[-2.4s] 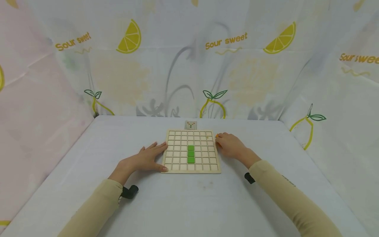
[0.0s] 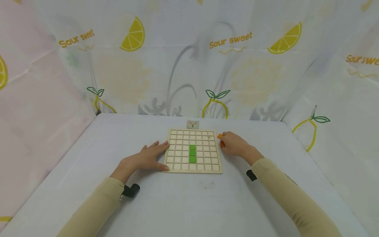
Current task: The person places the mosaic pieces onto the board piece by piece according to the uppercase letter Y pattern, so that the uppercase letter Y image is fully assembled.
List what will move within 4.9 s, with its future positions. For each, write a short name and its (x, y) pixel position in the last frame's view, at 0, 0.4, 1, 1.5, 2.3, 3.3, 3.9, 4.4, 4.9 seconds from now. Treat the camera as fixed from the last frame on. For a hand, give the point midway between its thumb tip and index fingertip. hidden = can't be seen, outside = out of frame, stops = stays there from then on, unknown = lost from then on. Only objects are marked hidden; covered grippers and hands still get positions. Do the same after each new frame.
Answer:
orange square mosaic tile: (223, 144) (220, 143) (214, 142) (210, 142) (205, 141) (198, 138) (192, 136) (187, 135) (182, 135)
right hand: (220, 146) (218, 145) (211, 143) (207, 144) (201, 143) (194, 141) (188, 139) (184, 139) (178, 138)

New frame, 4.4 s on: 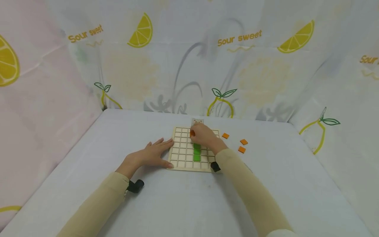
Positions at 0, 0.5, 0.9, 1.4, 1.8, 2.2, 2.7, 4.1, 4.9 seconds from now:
orange square mosaic tile: (192, 133) (187, 133) stops
right hand: (189, 137) (183, 136) (181, 135) (180, 135) (180, 134) (182, 135) (183, 134) (200, 133) (216, 133)

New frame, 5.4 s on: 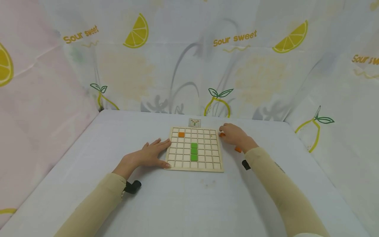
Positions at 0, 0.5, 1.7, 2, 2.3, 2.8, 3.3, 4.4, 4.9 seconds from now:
orange square mosaic tile: (222, 135) (222, 135) (222, 135) (223, 136) (223, 135) (221, 134) (218, 134) (211, 135) (207, 135)
right hand: (218, 134) (220, 135) (220, 137) (221, 137) (222, 138) (220, 137) (216, 136) (207, 138) (203, 138)

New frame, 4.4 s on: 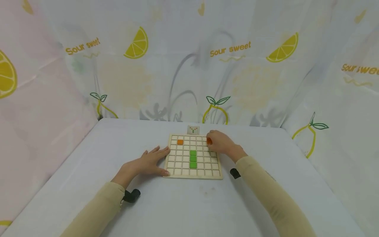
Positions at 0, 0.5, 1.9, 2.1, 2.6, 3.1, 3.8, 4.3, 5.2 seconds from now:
orange square mosaic tile: (209, 141) (205, 141) (196, 144) (195, 144) (192, 144) (190, 145) (186, 146) stops
right hand: (206, 144) (202, 144) (193, 148) (191, 147) (188, 148) (185, 148) (182, 148) (183, 148) (190, 147)

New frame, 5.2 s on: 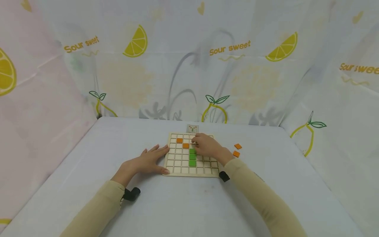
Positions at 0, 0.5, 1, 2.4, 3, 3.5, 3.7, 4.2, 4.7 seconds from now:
right hand: (189, 145) (196, 145) (201, 146) (222, 148) (227, 151) (232, 154) stops

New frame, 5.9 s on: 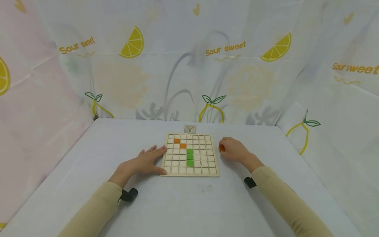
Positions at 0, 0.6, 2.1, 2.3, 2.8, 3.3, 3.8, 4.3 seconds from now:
orange square mosaic tile: (222, 148) (216, 146) (201, 145) (199, 146) stops
right hand: (218, 150) (212, 148) (196, 147) (195, 147) stops

